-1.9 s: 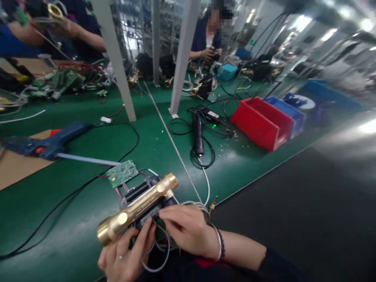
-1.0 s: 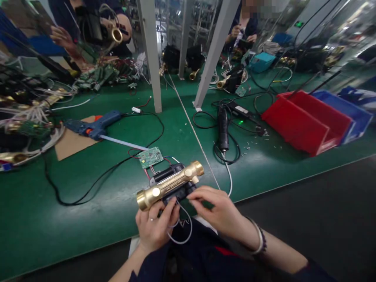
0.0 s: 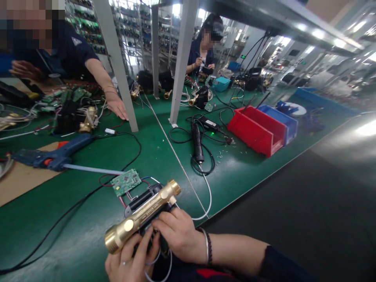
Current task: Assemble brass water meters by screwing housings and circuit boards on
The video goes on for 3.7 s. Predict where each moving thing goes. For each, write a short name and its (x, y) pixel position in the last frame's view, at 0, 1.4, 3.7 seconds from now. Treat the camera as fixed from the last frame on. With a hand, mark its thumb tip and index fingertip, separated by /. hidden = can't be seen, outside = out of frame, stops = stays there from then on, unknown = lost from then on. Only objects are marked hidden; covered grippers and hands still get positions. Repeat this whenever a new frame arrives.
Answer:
brass water meter with black housing and circuit board: (145, 215) (154, 210) (154, 210)
black electric screwdriver: (197, 143) (215, 210) (188, 171)
left hand: (149, 230)/(150, 228) (154, 234)/(153, 230) (155, 236)/(153, 230)
right hand: (157, 229)/(153, 227) (218, 223)/(229, 172) (170, 191)/(165, 162)

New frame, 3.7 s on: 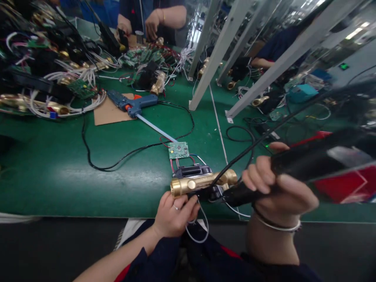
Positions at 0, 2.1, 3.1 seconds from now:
brass water meter with black housing and circuit board: (201, 182) (188, 179) (200, 181)
black electric screwdriver: (300, 166) (253, 161) (253, 161)
left hand: (196, 202)/(197, 197) (187, 195)/(195, 198) (191, 205)/(189, 208)
right hand: (283, 175)/(275, 146) (273, 176)/(274, 179) (202, 204)/(193, 198)

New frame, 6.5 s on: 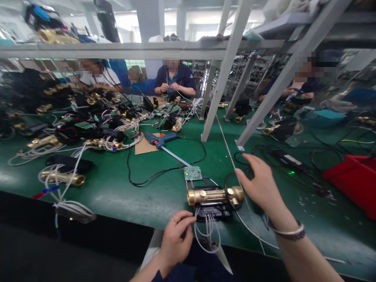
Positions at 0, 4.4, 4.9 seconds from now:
brass water meter with black housing and circuit board: (281, 129) (287, 120) outside
right hand: (236, 170)/(239, 157) (290, 113)/(293, 112) outside

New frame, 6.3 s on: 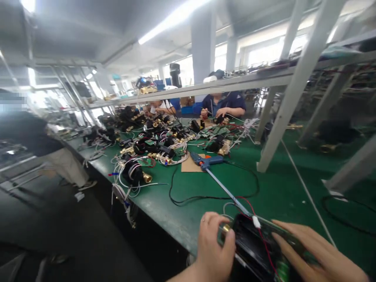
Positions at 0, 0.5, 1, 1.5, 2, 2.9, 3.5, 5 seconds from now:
brass water meter with black housing and circuit board: (258, 247) (256, 244) (253, 242) (253, 234) (254, 239) (258, 253) (261, 255) (267, 256)

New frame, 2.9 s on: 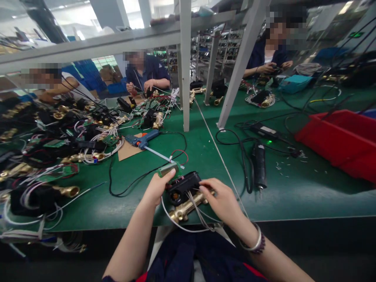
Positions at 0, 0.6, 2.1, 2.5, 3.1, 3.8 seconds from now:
brass water meter with black housing and circuit board: (184, 195) (187, 195) (188, 194) (186, 195) (190, 193) (168, 190)
left hand: (177, 170)/(176, 169) (181, 172)/(181, 173) (181, 182)/(182, 179) unknown
right hand: (202, 185)/(199, 185) (196, 204)/(194, 203) (199, 197)/(196, 205) (203, 199)/(202, 204) (214, 202)/(212, 195) (188, 203)/(183, 185)

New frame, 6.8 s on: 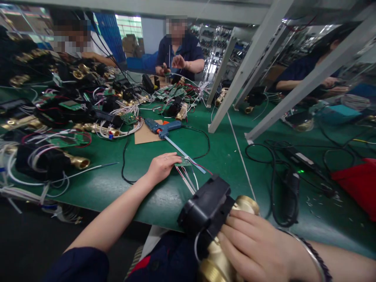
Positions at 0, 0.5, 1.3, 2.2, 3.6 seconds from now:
brass water meter with black housing and circuit board: (214, 219) (194, 209) (195, 200) stops
left hand: (176, 161)/(183, 163) (181, 164)/(188, 167) (187, 225)/(182, 188) (189, 224)/(185, 191) (188, 220)/(181, 189)
right hand: (228, 253)/(215, 245) (196, 220)/(193, 219) (198, 218)/(199, 236) (191, 220)/(191, 236) (199, 228)/(190, 220)

